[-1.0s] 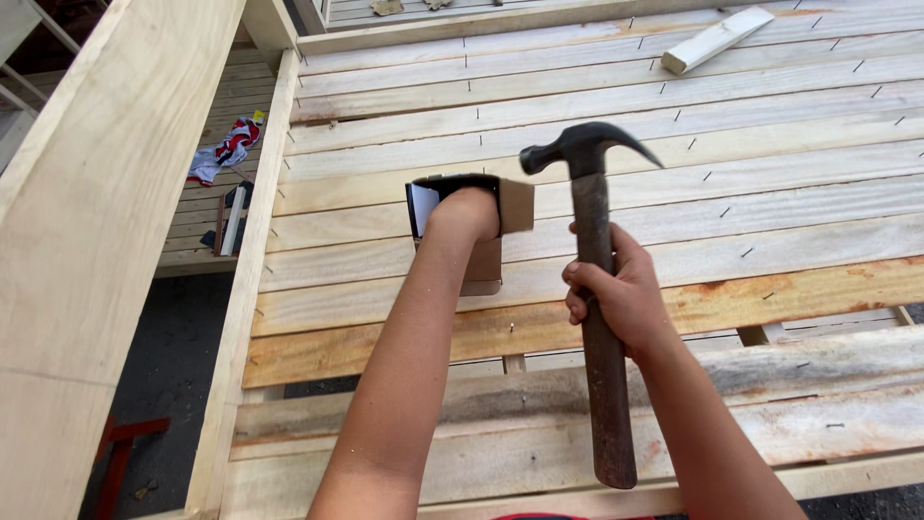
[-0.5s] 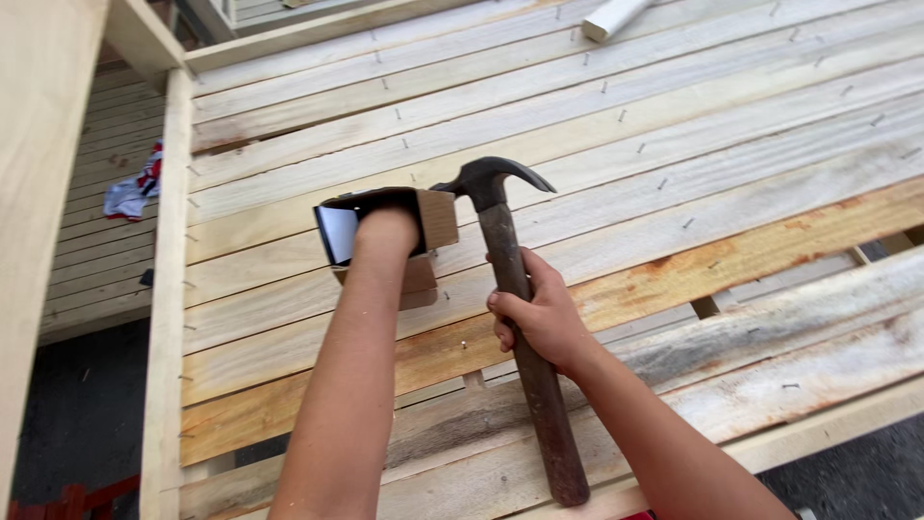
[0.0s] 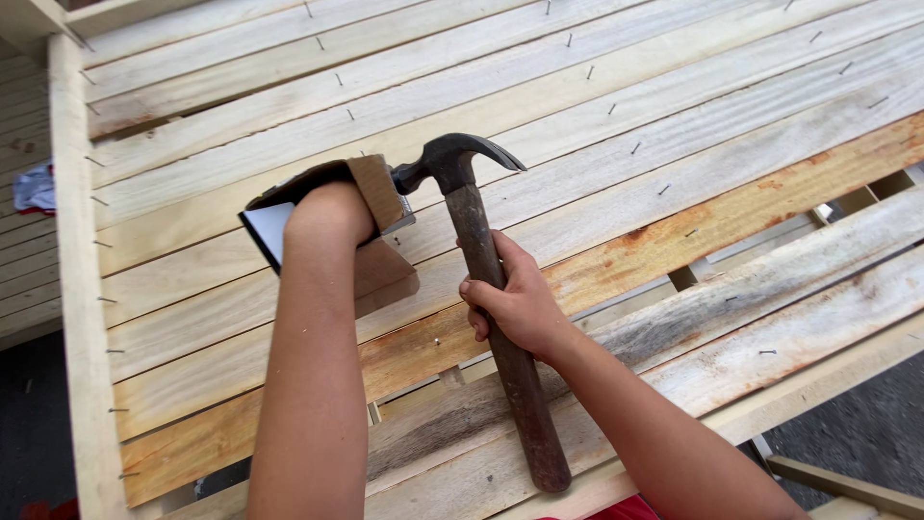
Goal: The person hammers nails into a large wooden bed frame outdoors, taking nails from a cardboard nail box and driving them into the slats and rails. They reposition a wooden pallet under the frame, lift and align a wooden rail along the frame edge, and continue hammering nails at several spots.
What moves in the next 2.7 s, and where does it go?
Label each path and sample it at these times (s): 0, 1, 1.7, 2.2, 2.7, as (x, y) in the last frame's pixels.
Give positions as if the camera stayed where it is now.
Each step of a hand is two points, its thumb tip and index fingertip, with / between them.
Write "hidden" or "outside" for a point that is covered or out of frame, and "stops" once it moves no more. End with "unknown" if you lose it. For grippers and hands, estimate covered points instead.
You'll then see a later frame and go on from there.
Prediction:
claw hammer with wooden handle: (489, 282) (560, 244) (560, 227) (608, 165) (357, 318)
open cardboard nail box: (335, 235) (435, 248) (400, 161) stops
small metal nail: hidden hidden (372, 215) (368, 239) hidden
left hand: (353, 212)/(358, 209) (465, 219)/(474, 225) (375, 221)/(366, 194) (369, 242)/(370, 237) (198, 423)/(181, 417)
right hand: (463, 287)/(459, 246) (480, 258)/(457, 169) (534, 219)/(583, 154) (577, 189)/(587, 147) (342, 343)/(319, 313)

